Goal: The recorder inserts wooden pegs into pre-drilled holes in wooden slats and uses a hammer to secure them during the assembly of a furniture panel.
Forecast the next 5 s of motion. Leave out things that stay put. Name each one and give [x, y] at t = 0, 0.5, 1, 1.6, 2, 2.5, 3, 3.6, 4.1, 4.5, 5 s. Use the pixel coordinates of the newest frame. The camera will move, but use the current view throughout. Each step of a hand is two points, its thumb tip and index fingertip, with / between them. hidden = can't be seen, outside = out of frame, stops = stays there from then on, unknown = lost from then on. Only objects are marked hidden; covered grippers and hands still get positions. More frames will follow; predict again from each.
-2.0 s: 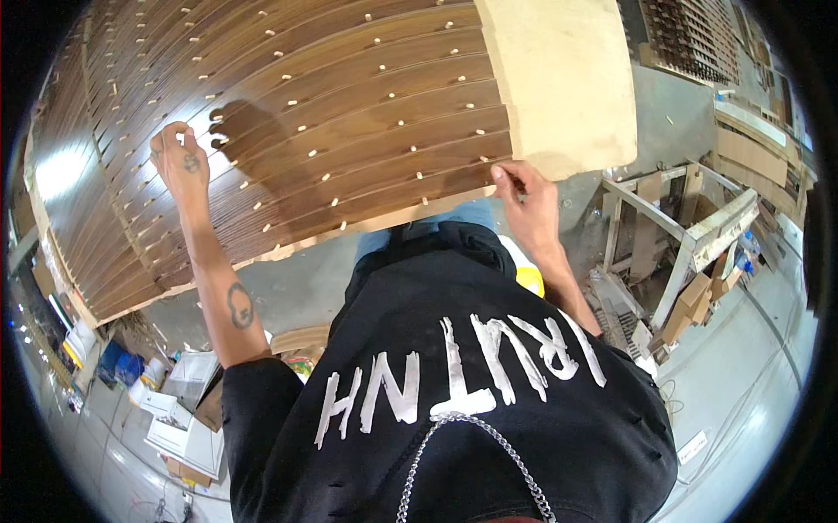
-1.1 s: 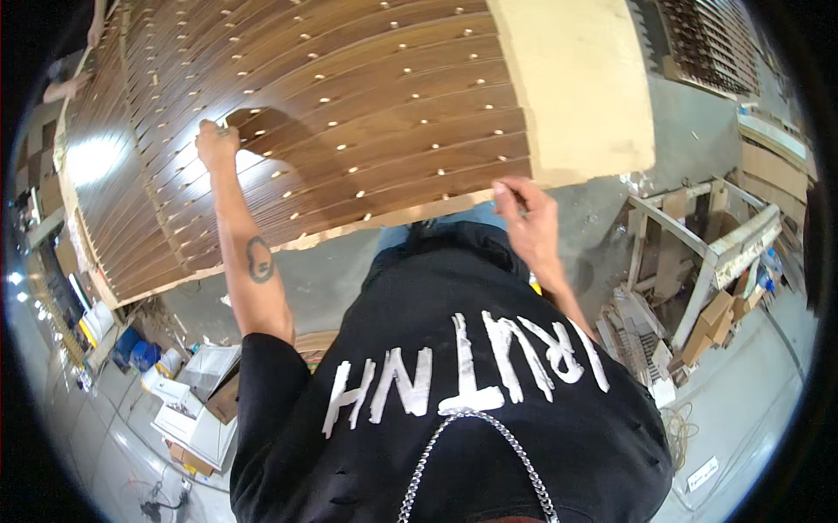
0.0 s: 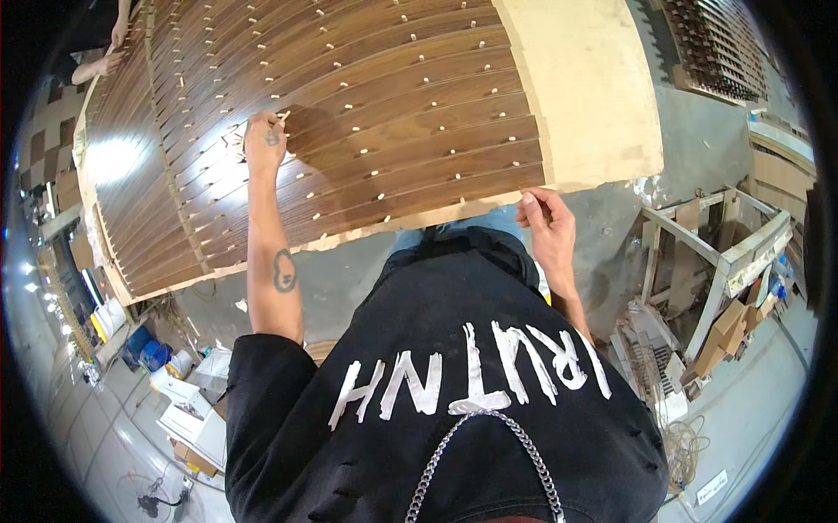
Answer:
handful of small wooden pegs: [238, 139] [238, 139] [238, 139] [238, 139] [238, 139] [238, 139] hidden hidden [228, 198] [226, 213] [228, 198]
left hand: [278, 125]/[275, 123] [467, 217]/[468, 207] [425, 209]/[421, 204] [377, 207]/[375, 203] [383, 209]/[380, 206] [345, 213]/[344, 208] [253, 264]/[259, 257] [229, 207]/[236, 201] [220, 186]/[234, 173] [218, 196]/[227, 191] [218, 180]/[230, 176]
right hand: [528, 196]/[524, 194] [481, 213]/[479, 202] [523, 181]/[533, 183] [514, 184]/[531, 185] [515, 184]/[528, 182] [391, 153]/[402, 136] [241, 150]/[223, 140] [248, 132]/[249, 129] [229, 190]/[225, 182] [253, 125]/[248, 119] [277, 105]/[278, 102]

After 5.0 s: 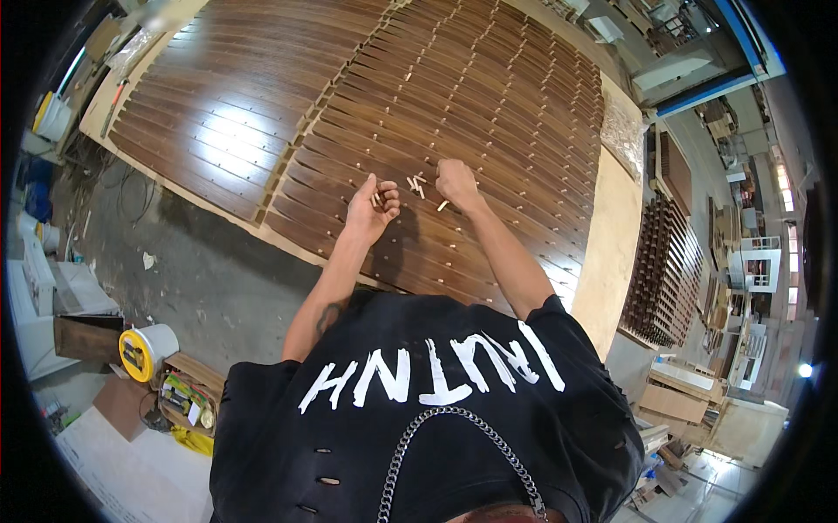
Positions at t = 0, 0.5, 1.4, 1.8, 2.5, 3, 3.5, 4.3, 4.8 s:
handful of small wooden pegs: [378, 199] [384, 199] [387, 218] [376, 220] [384, 221] [376, 221] [382, 220] [378, 225] [501, 245]
left hand: [370, 174]/[390, 186] [376, 175]/[397, 187] [381, 194]/[395, 207] [371, 196]/[382, 208] [379, 197]/[395, 207] [371, 197]/[386, 208] [378, 194]/[391, 207] [373, 200]/[384, 211] [498, 214]/[498, 235]
right hand: [445, 177]/[443, 175] [443, 168]/[445, 161] [433, 194]/[436, 182] [443, 214]/[437, 206] [412, 181]/[425, 177] [421, 178]/[431, 167] [435, 192]/[438, 187] [414, 226]/[416, 218] [506, 237]/[489, 233]

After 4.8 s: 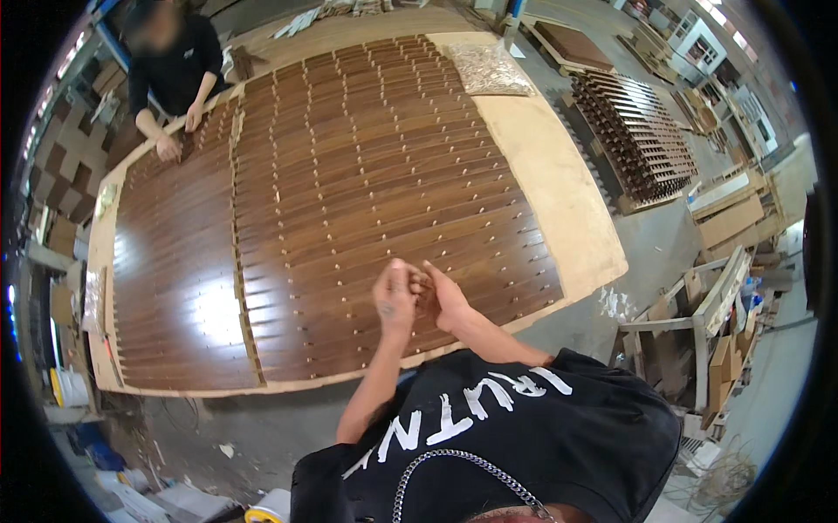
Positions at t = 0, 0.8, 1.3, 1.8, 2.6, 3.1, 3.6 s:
handful of small wooden pegs: [418, 284] [487, 71] hidden hidden hidden hidden hidden
left hand: [396, 262]/[413, 275] [425, 313]/[425, 319] [417, 375]/[426, 379] [433, 452]/[436, 452] [355, 508]/[362, 505] outside outside
right hand: [425, 267]/[411, 275] [491, 61]/[482, 59] [496, 147]/[490, 150] [367, 326]/[364, 329] [198, 443]/[200, 434] [115, 372]/[115, 362] [126, 372]/[127, 368]

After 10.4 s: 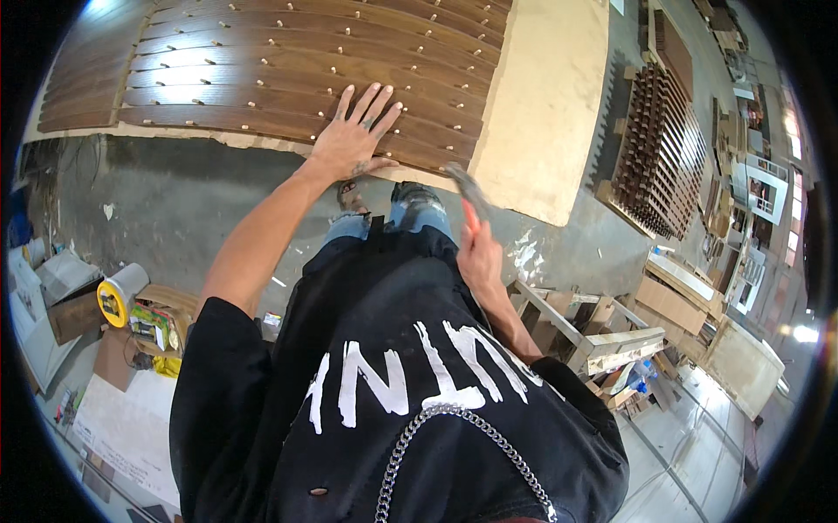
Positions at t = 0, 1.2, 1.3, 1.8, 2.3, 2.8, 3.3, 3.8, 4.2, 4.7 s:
claw hammer with orange handle: [470, 212] [491, 136] [512, 126] [492, 97] [523, 63] [506, 46] [520, 13] [509, 7] outside outside
right hand: [464, 226]/[475, 232] [486, 152]/[494, 165] [493, 147]/[499, 161] [495, 111]/[503, 127] [506, 82]/[512, 98] [507, 54]/[512, 73] [511, 24]/[517, 45] [510, 12]/[517, 30] outside/[520, 14] outside

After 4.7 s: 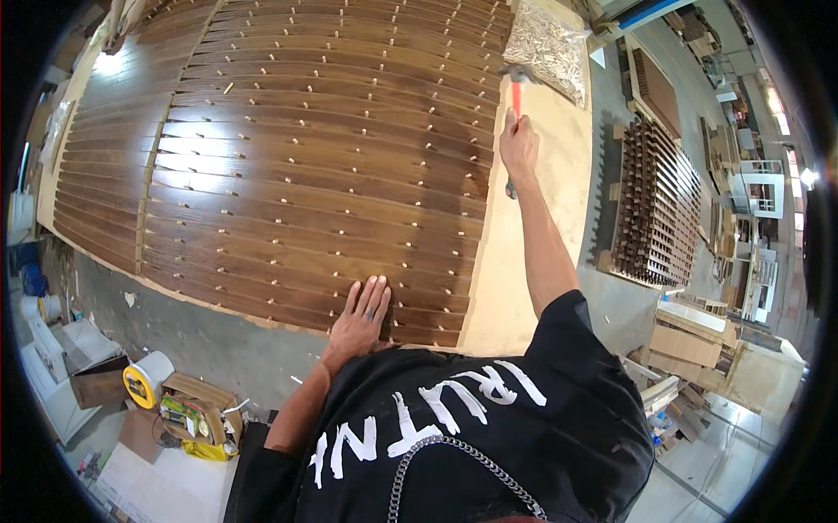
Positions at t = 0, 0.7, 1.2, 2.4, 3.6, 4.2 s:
claw hammer with orange handle: [516, 101] [515, 74] [501, 68] [476, 34] [460, 94] [587, 81]
right hand: [504, 116]/[508, 131] [506, 86]/[510, 101] [501, 70]/[507, 84] [465, 52]/[476, 61] [460, 105]/[469, 117] [550, 117]/[531, 119]

